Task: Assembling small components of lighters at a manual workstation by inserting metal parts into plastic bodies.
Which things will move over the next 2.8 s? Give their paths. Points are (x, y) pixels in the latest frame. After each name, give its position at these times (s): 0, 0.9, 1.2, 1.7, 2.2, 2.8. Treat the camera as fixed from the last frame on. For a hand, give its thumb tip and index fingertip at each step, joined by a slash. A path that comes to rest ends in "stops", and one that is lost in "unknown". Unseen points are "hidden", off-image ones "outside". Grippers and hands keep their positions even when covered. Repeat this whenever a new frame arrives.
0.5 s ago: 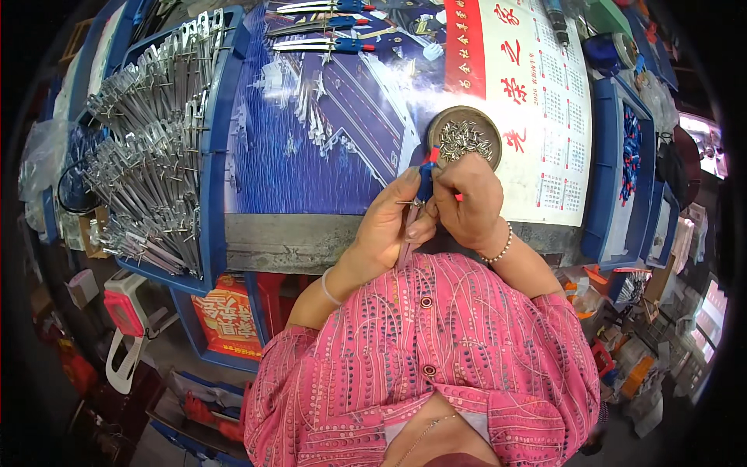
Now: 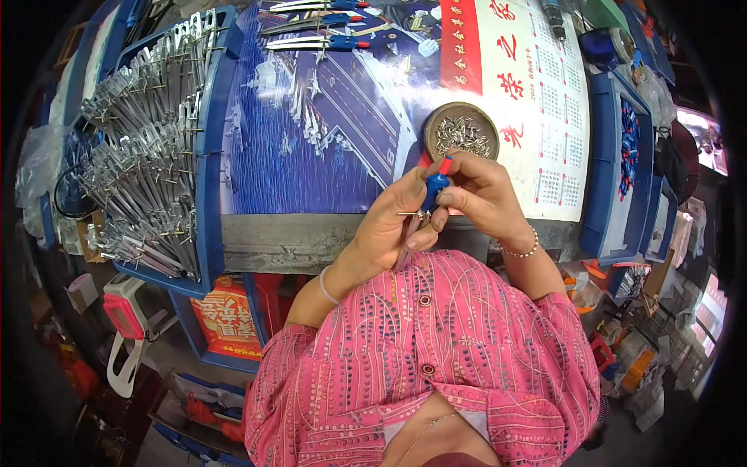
metal drawing compass with blue head and red tip: (425, 207) (427, 193) (430, 194) (431, 197) (433, 203) (444, 209)
left hand: (414, 176)/(447, 175) (413, 165)/(436, 179) (417, 165)/(438, 181) (422, 167)/(437, 179) (426, 176)/(448, 182) (446, 180)/(455, 191)
right hand: (436, 193)/(437, 171) (454, 180)/(460, 175) (458, 180)/(462, 176) (461, 182)/(462, 181) (459, 184)/(454, 168) (471, 105)/(465, 118)

